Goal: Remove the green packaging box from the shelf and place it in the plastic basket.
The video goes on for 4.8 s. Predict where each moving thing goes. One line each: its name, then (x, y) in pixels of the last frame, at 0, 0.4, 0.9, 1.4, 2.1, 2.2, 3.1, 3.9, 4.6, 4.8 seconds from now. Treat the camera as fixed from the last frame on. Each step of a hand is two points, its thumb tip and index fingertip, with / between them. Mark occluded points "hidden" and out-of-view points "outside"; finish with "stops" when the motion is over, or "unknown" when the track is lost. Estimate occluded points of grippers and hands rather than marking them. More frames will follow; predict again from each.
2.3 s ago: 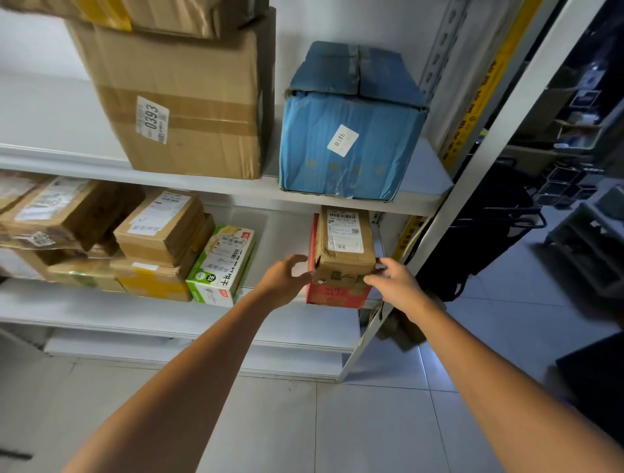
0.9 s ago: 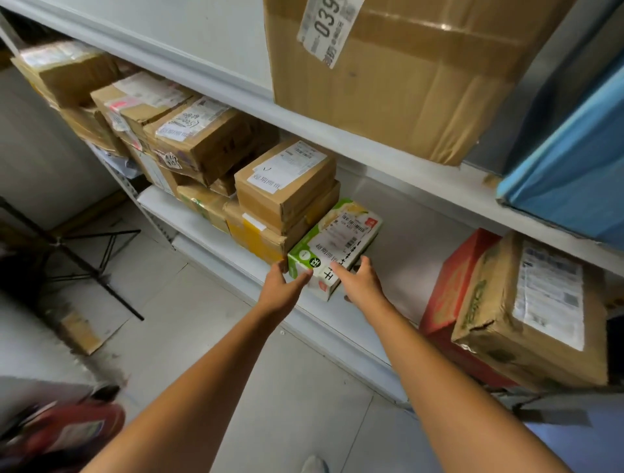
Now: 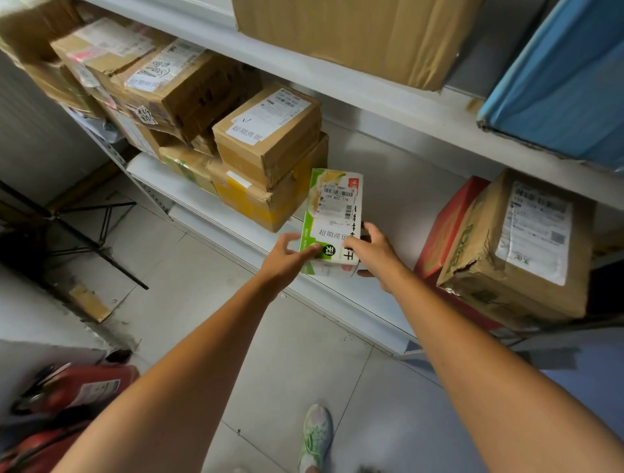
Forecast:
green and white packaging box: (332, 219) (329, 237) (265, 276) (6, 324) outside outside outside hidden outside outside
left hand: (321, 242)/(307, 242) (316, 270)/(311, 254) (241, 333)/(232, 287) outside outside outside unknown
right hand: (345, 241)/(351, 226) (338, 267)/(349, 242) (272, 325)/(294, 271) (0, 376)/(30, 306) outside outside unknown

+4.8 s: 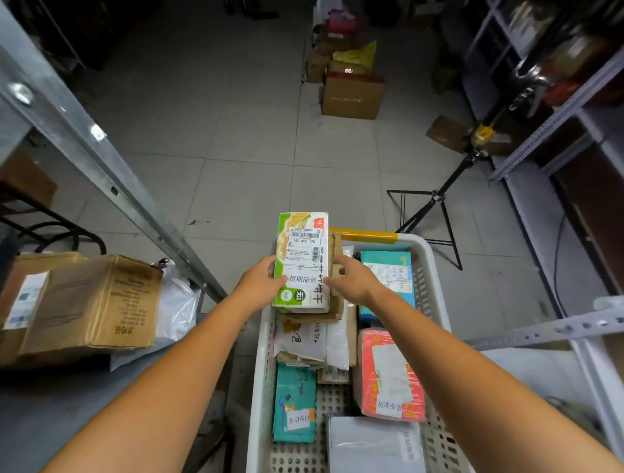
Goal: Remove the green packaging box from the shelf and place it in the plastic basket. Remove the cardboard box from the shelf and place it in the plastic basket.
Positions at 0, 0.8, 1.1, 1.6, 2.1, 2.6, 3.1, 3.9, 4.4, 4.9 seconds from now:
left hand: (285, 275)/(279, 256) (324, 295)/(326, 271) (425, 351)/(426, 316) outside unknown
right hand: (326, 278)/(330, 258) (404, 324)/(416, 298) (529, 417)/(536, 377) outside unknown

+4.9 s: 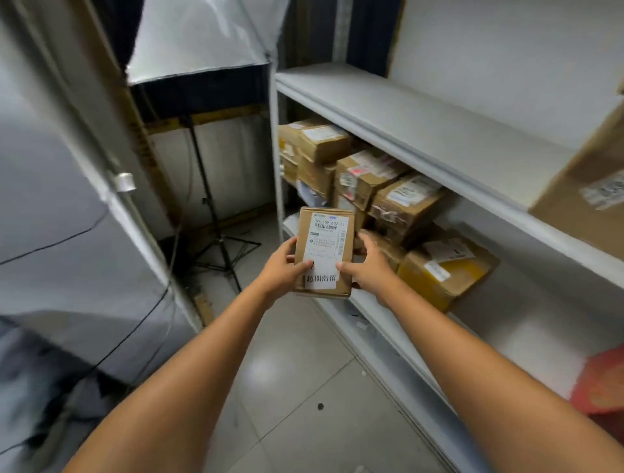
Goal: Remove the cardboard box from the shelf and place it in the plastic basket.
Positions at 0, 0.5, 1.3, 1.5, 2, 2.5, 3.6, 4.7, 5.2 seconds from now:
small cardboard box with white label: (325, 252) (188, 287) outside outside outside hidden outside outside outside
left hand: (311, 263)/(301, 238) (176, 306)/(144, 293) outside outside outside unknown
right hand: (338, 265)/(357, 231) (212, 291)/(204, 250) outside outside outside unknown

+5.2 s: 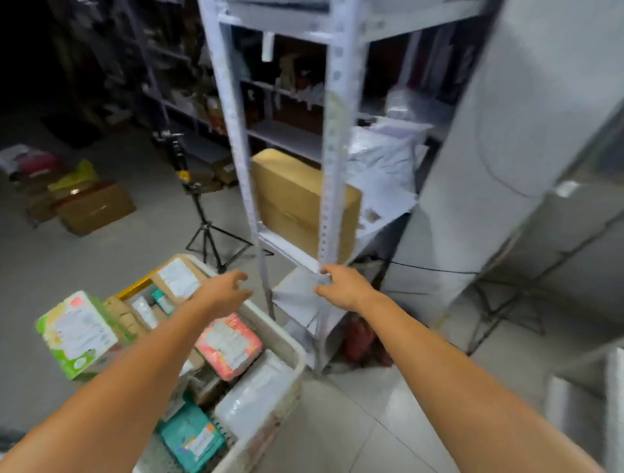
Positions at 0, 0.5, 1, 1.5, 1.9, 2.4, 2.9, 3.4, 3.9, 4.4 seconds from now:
left hand: (250, 291)/(245, 278) (495, 322)/(486, 304) outside outside outside outside outside outside outside outside
right hand: (314, 286)/(322, 268) (593, 367)/(595, 361) outside outside outside outside outside outside outside outside

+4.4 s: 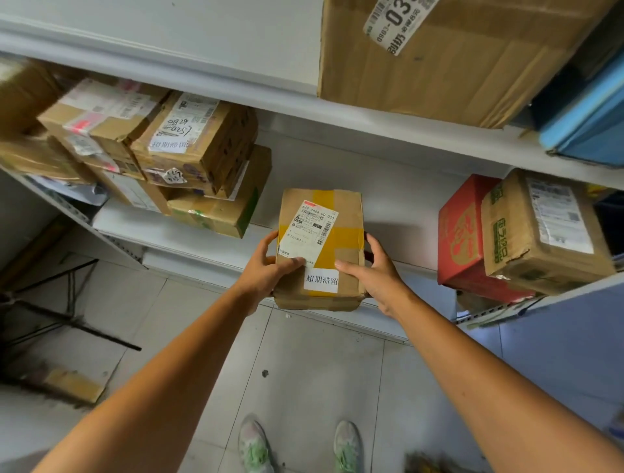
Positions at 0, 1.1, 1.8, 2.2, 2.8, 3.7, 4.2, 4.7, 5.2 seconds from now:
cardboard box with yellow tape: (320, 248) (39, 395) outside outside outside outside outside outside outside
left hand: (304, 262)/(282, 235) outside outside unknown
right hand: (336, 262)/(362, 233) (14, 457)/(34, 358) outside outside unknown

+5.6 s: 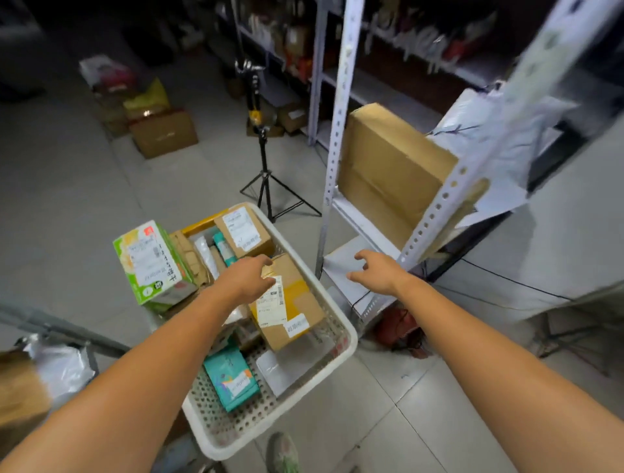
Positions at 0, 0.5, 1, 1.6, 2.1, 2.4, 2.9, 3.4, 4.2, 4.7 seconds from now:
left hand: (275, 278)/(270, 259) (463, 299)/(453, 272) outside outside outside outside outside outside outside outside
right hand: (347, 273)/(356, 254) (555, 341)/(565, 312) outside outside outside outside outside outside outside outside

